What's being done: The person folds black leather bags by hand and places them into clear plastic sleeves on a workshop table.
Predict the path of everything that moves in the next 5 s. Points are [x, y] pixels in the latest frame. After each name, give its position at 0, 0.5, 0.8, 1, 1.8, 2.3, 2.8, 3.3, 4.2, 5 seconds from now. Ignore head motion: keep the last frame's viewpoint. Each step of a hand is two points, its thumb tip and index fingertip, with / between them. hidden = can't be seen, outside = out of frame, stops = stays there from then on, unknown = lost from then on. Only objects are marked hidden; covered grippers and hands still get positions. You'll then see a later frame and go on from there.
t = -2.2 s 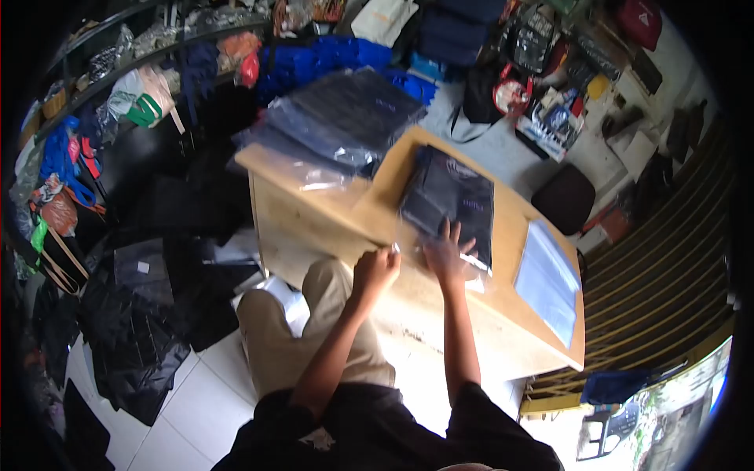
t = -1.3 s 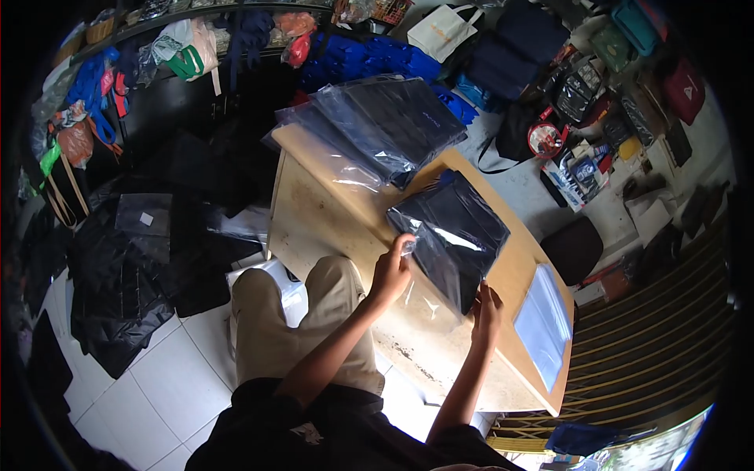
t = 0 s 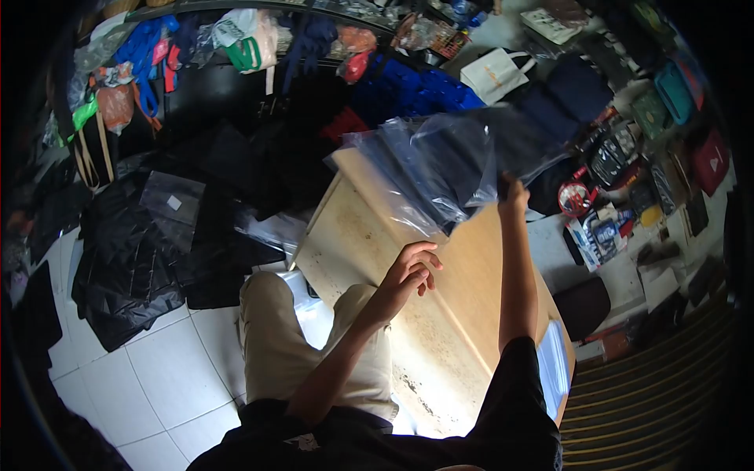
black bag in clear sleeve: [492, 151] [454, 152] [462, 154] [451, 160] [469, 150] [453, 133] [467, 147] [463, 151] [452, 152] [452, 152]
stack of sleeved black bags: [406, 174] [406, 174] [406, 174] [406, 174] [435, 185] [434, 181] [430, 188] [420, 188] [401, 178] [416, 175]
left hand: [425, 271]/[433, 243] [350, 234]/[354, 225] [348, 232]/[353, 227] [346, 234]/[352, 226] [506, 173]/[501, 140] [472, 158]/[473, 153] [484, 180]/[489, 183] [483, 186]/[485, 187] [484, 215]/[500, 215] [226, 300]/[229, 300]
right hand: [505, 171]/[509, 169] [491, 195]/[491, 188] [491, 203]/[493, 199] [488, 187]/[486, 187] [500, 201]/[497, 206] [493, 189]/[486, 194] [497, 193]/[490, 197] [485, 185]/[483, 185] [492, 196]/[485, 195] [442, 266]/[449, 268]

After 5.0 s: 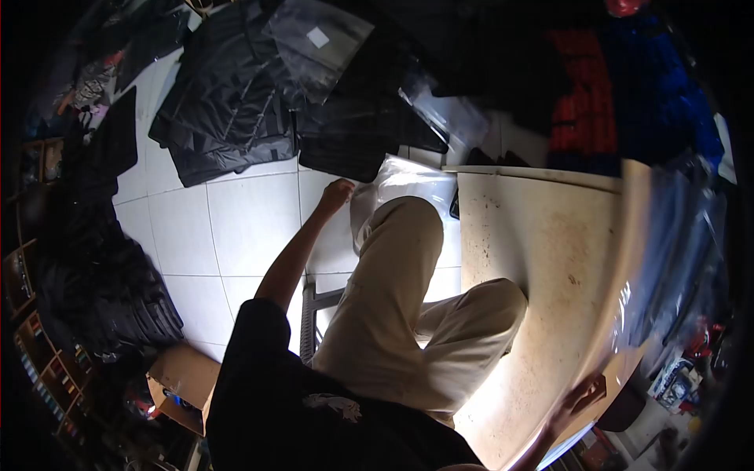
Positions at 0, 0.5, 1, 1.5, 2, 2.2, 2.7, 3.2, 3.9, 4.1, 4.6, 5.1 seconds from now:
black leather bag: [359, 118] [362, 110] [367, 112] [280, 104] hidden hidden hidden outside outside outside outside outside
left hand: [349, 189]/[353, 188] [343, 118]/[348, 119] [336, 109]/[342, 117] [250, 58]/[257, 74] unknown
right hand: [593, 380]/[594, 376] [591, 325]/[595, 322] [592, 356]/[594, 353] [588, 380]/[596, 371] [536, 425]/[536, 386] outside/[521, 447] unknown

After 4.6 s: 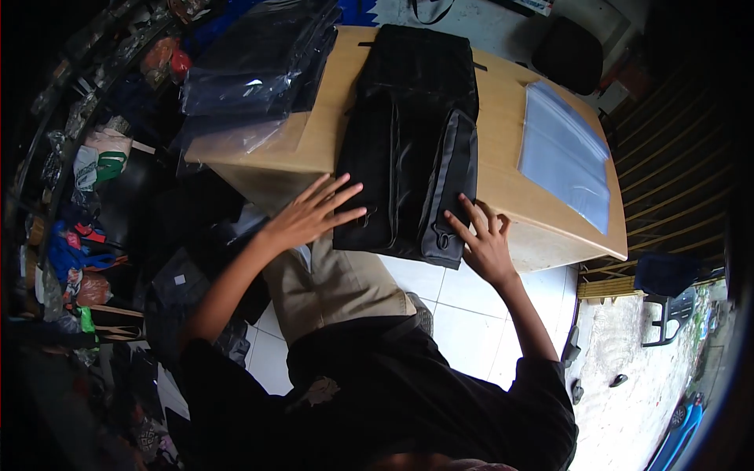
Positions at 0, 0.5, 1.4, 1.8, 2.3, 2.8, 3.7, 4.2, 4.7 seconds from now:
black leather bag: [410, 147] [413, 170] [426, 90] [420, 96] [437, 109] [451, 103] [444, 105] [446, 152] [566, 255]
left hand: [333, 229]/[370, 210] [353, 249]/[370, 228] [396, 70]/[377, 62] [398, 79]/[375, 79] [431, 68]/[419, 52] [465, 91]/[464, 90] [441, 89]/[420, 74] [446, 152]/[433, 133] [563, 254]/[568, 223]
right hand: [467, 240]/[444, 215] [469, 237]/[468, 214] [469, 89]/[480, 85] [442, 91]/[454, 80] [446, 48]/[440, 47] [494, 53]/[490, 67] [458, 61]/[469, 67] [464, 98]/[476, 106] [585, 268]/[581, 248]

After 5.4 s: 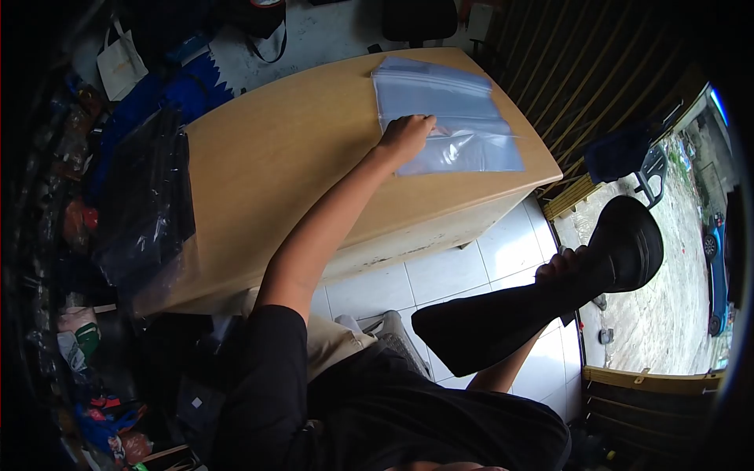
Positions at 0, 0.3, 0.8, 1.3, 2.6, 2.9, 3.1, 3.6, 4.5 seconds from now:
black leather bag: [548, 297] [546, 291] [544, 287] [543, 287] [542, 277] [523, 251] [515, 251] [485, 258] [308, 240]
clear plastic sleeve: [443, 118] [446, 117] [447, 119] [446, 101] outside outside [289, 19] [282, 132] [274, 134]
left hand: [426, 131]/[429, 131] [438, 136]/[438, 129] [444, 142]/[436, 139] [447, 122]/[440, 122] outside outside outside [278, 175]/[273, 172] [278, 174]/[269, 178]
right hand: [589, 270]/[584, 255] [579, 285]/[572, 258] [567, 287]/[565, 258] [563, 286]/[556, 266] [554, 286]/[542, 263] [527, 262]/[512, 237] [519, 268]/[504, 242] [476, 298]/[460, 266] [300, 242]/[285, 213]

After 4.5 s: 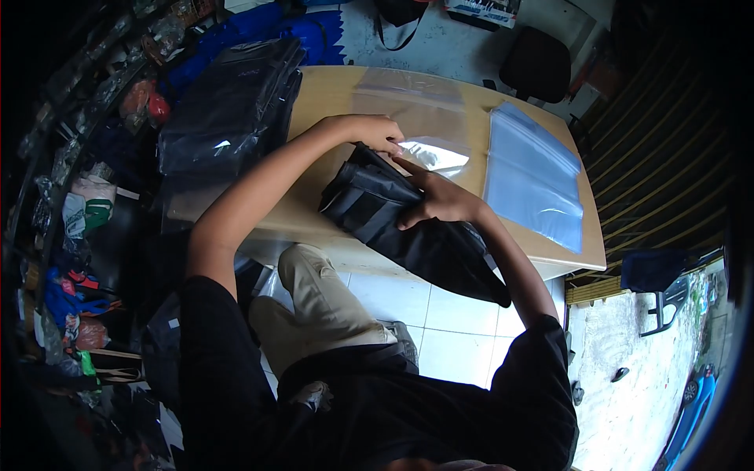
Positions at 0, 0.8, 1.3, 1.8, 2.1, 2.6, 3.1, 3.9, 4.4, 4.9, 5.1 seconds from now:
black leather bag: [410, 226] [395, 235] [390, 228] [388, 230] [374, 228] [372, 227] [388, 238] [462, 222] [426, 236] [394, 276] [376, 339]
clear plastic sleeve: [410, 120] [408, 117] [411, 124] [411, 133] [405, 127] [410, 137] [397, 115] [405, 118] [402, 133] [372, 144] [382, 163]
left hand: [402, 156]/[388, 154] [385, 126]/[371, 119] [387, 161]/[383, 163] [388, 139]/[381, 141] [385, 110]/[371, 113] [370, 170]/[364, 173] [354, 99]/[350, 97] [350, 109]/[343, 108] [331, 107]/[315, 113] [339, 121]/[316, 127] [375, 152]/[334, 157]
right hand: [407, 225]/[397, 193] [413, 258]/[391, 215] [401, 234]/[388, 197] [392, 233]/[394, 208] [395, 244]/[378, 206] [383, 233]/[376, 199] [398, 221]/[395, 197] [439, 168]/[406, 184] [341, 164]/[339, 153] [426, 278]/[371, 226] [385, 342]/[365, 309]

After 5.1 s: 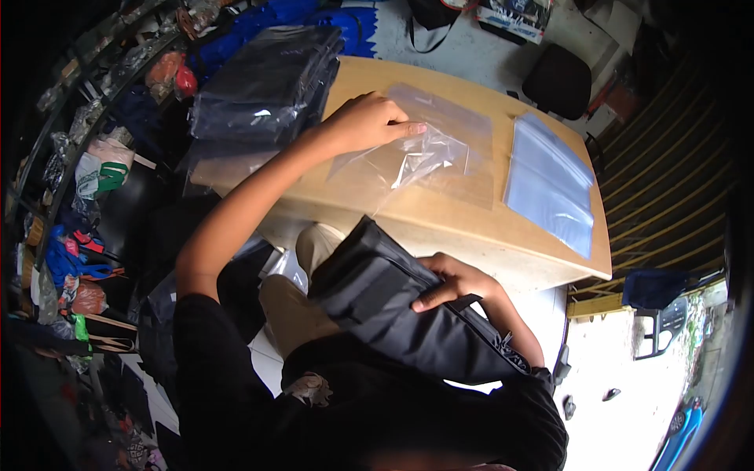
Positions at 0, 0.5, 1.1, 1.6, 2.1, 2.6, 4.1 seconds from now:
black leather bag: [406, 309] [419, 272] [435, 261] [477, 223] [425, 146] [422, 93] [419, 175]
clear plastic sleeve: [426, 144] [438, 152] [433, 143] [441, 130] [431, 49] [426, 92] [417, 183]
left hand: [422, 132]/[382, 133] [439, 166]/[393, 151] [427, 156]/[401, 155] [451, 178]/[413, 183] [452, 125]/[414, 128] [524, 238]/[496, 230] [358, 217]/[364, 228]
right hand: [417, 310]/[397, 279] [424, 260]/[413, 231] [438, 225]/[436, 211] [469, 196]/[441, 193] [428, 82]/[437, 81] [407, 76]/[420, 41] [390, 237]/[397, 189]

